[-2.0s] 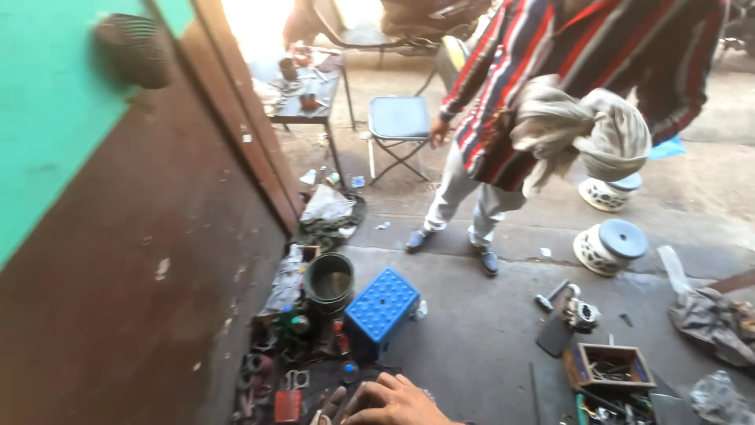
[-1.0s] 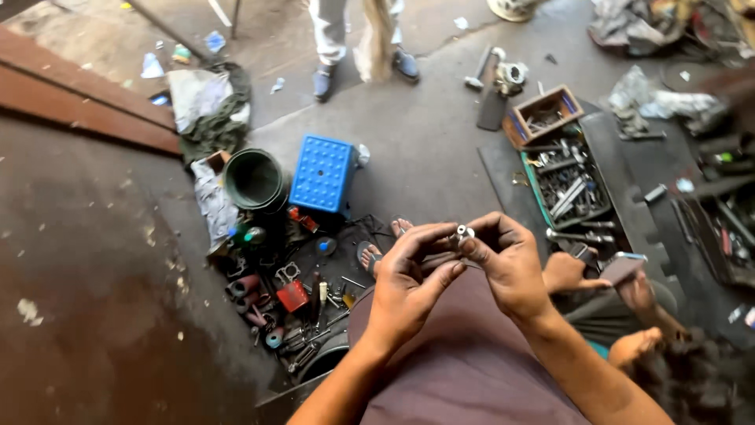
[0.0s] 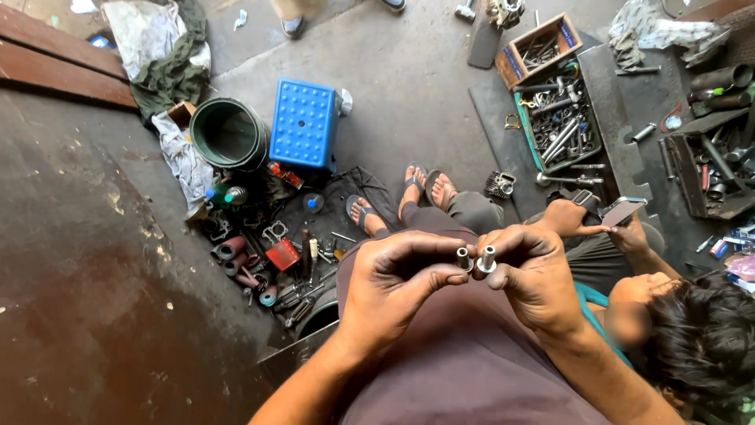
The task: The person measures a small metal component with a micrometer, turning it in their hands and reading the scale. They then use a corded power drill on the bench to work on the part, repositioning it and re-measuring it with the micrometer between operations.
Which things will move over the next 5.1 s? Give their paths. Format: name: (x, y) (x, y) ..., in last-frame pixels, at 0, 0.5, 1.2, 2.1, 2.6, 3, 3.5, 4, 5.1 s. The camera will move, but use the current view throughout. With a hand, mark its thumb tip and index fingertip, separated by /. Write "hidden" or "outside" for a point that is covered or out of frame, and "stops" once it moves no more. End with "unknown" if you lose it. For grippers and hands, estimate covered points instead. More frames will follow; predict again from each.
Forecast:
shiny metal valve guide: (487, 259) (477, 260) (469, 261) (458, 258) hidden hidden hidden hidden outside
dark metal valve guide: (464, 259) (456, 258) (451, 259) (447, 255) (539, 163) (619, 83) outside outside hidden
left hand: (454, 271)/(461, 247) (448, 273)/(453, 249) (444, 275)/(446, 251) (443, 272)/(445, 248) (593, 238)/(596, 230) (573, 170)/(579, 165) outside outside outside
right hand: (493, 281)/(490, 261) (479, 281)/(481, 263) (474, 276)/(479, 263) (465, 270)/(469, 260) outside unknown

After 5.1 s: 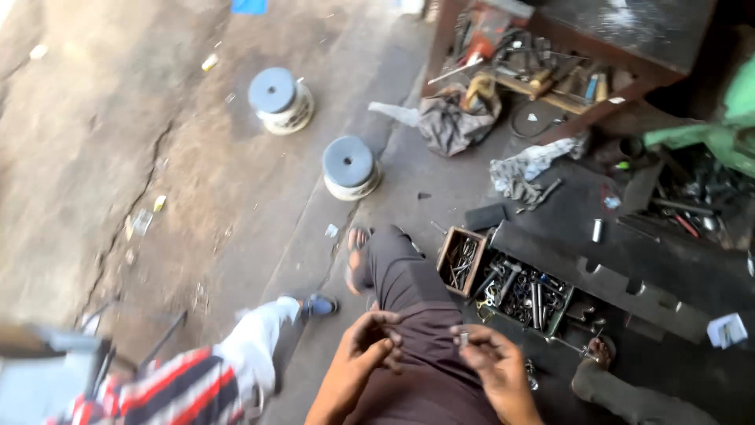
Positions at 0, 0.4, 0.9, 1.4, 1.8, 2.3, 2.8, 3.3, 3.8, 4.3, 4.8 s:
shiny metal valve guide: (464, 339) (422, 179) (481, 51) outside outside outside outside outside outside outside outside
left hand: (392, 347)/(396, 323) (421, 191)/(423, 178) (495, 6)/(492, 7) outside outside outside outside outside outside outside outside
right hand: (466, 352)/(465, 344) (425, 182)/(417, 179) (489, 51)/(475, 60) outside outside outside outside outside outside outside outside

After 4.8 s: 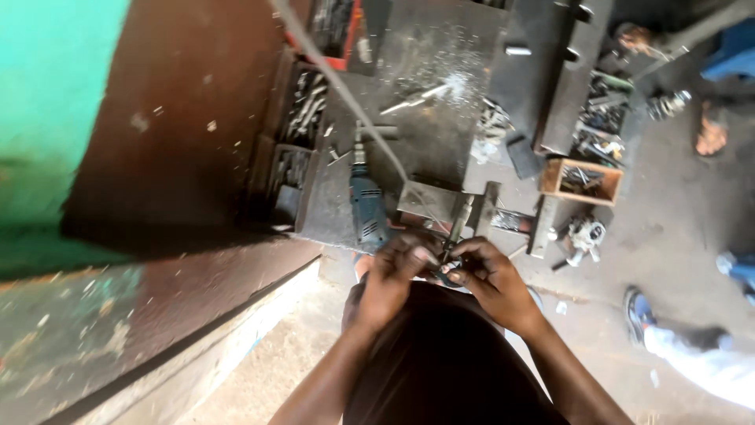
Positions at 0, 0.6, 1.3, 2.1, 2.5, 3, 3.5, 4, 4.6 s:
micrometer: (455, 236) (527, 242) (586, 280) (591, 306) (556, 300) (570, 282) (578, 275) (578, 292) (570, 270)
shiny metal valve guide: (448, 267) (512, 270) (550, 311) (552, 328) (557, 324) (565, 319) (573, 313) (565, 310) (556, 307)
left hand: (430, 256)/(433, 251) (503, 271)/(503, 259) (540, 318)/(545, 294) (545, 337)/(550, 310) (503, 323)/(512, 296) unknown
right hand: (453, 271)/(453, 254) (524, 266)/(543, 252) (610, 291)/(610, 239) (618, 311)/(590, 284) (621, 313)/(573, 276) (600, 309)/(573, 269) (595, 300)/(578, 298) (587, 315)/(578, 305) (579, 295)/(572, 291)

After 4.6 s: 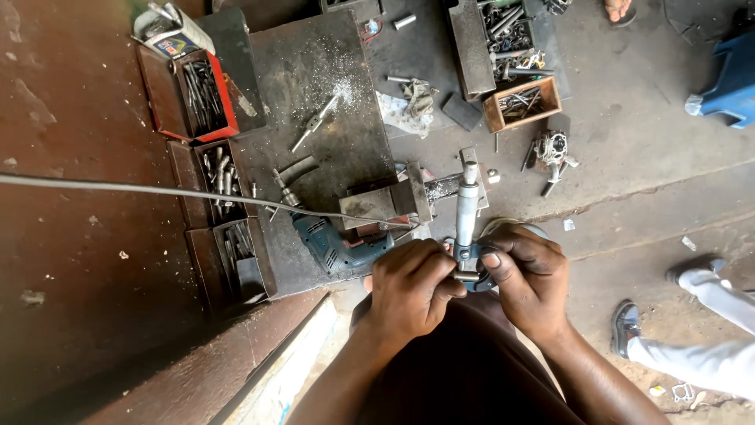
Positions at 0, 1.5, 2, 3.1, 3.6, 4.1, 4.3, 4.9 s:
micrometer: (467, 234) (447, 256) (395, 254) (434, 230) (412, 227) (415, 240) (425, 238) (434, 241)
shiny metal valve guide: (466, 276) hidden hidden hidden hidden hidden hidden (380, 292)
dark metal valve guide: hidden hidden hidden (275, 204) (389, 272) (410, 272) (416, 274) (431, 279)
left hand: (473, 282)/(450, 267) (390, 263)/(397, 272) (289, 260)/(298, 257) (279, 211)/(271, 209) (383, 281)/(379, 263) (402, 278)/(395, 264) (407, 282)/(400, 266) (425, 293)/(416, 274)
right hand: (483, 253)/(481, 251) (451, 282)/(453, 263) (409, 271)/(403, 273) (448, 253)/(441, 265) (430, 240)/(423, 238) (431, 257)/(433, 251) (438, 257)/(439, 252) (450, 259)/(447, 258)

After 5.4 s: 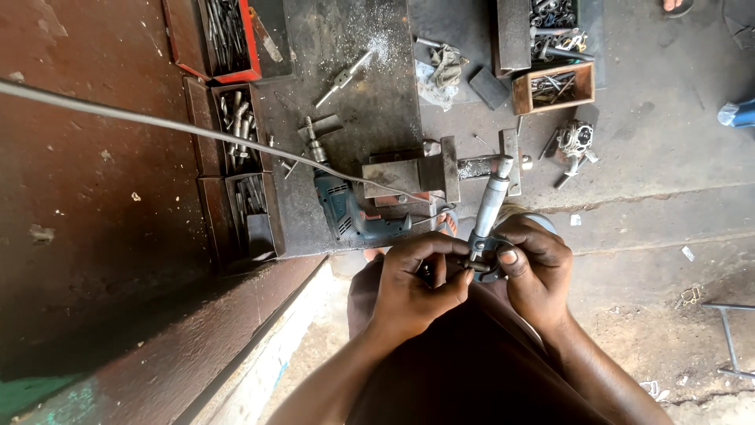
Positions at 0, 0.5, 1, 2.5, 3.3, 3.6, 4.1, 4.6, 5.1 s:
micrometer: (487, 224) (509, 227) (511, 229) (463, 222) (466, 212) (472, 221) (474, 219) (472, 246) (491, 210)
shiny metal valve guide: (423, 272) (430, 271) (431, 272) hidden (466, 254) (464, 257) (470, 261) hidden hidden
dark metal valve guide: (477, 267) (486, 267) (488, 268) hidden hidden hidden hidden hidden (407, 224)
left hand: (472, 280)/(470, 255) (477, 276)/(476, 252) (478, 277)/(477, 254) (438, 239)/(442, 249) (462, 254)/(450, 246) (459, 254)/(449, 252) (472, 274)/(454, 248) (442, 248)/(443, 242) (387, 202)/(396, 194)
right hand: (504, 252)/(493, 239) (531, 215)/(492, 189) (528, 226)/(499, 209) (480, 259)/(478, 240) (490, 255)/(483, 237) (483, 264)/(481, 243) (495, 263)/(489, 247) (484, 275)/(482, 251) (500, 260)/(496, 239)

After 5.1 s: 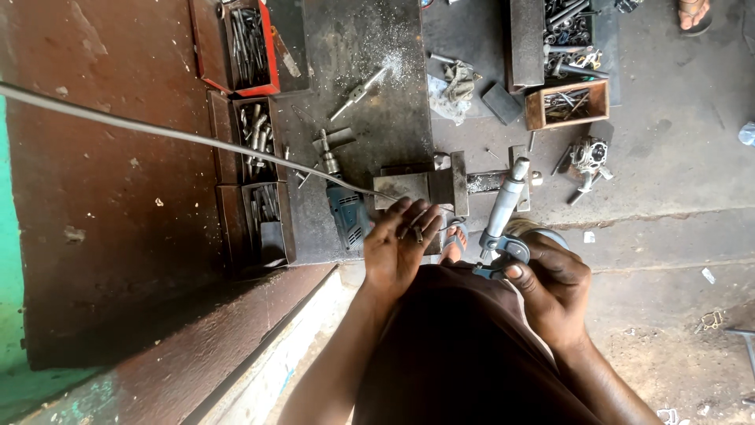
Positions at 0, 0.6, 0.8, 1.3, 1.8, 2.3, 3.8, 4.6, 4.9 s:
micrometer: (500, 224) (496, 218) (495, 212) (486, 215) (488, 223) (490, 219) (463, 212) (356, 222) (372, 254)
dark metal valve guide: (418, 235) (436, 223) (442, 238) (477, 255) (480, 260) (481, 260) (463, 250) hidden hidden
left hand: (398, 213)/(407, 206) (423, 226)/(429, 212) (428, 230)/(437, 222) (464, 261)/(463, 243) (471, 258)/(467, 251) (466, 257)/(466, 249) (457, 255)/(455, 243) (318, 179)/(324, 182) (350, 136)/(353, 131)
right hand: (509, 273)/(505, 253) (507, 264)/(504, 252) (507, 254)/(504, 241) (502, 260)/(499, 248) (499, 267)/(499, 250) (500, 269)/(499, 258) (488, 250)/(482, 244) (369, 247)/(374, 237) (393, 268)/(398, 254)

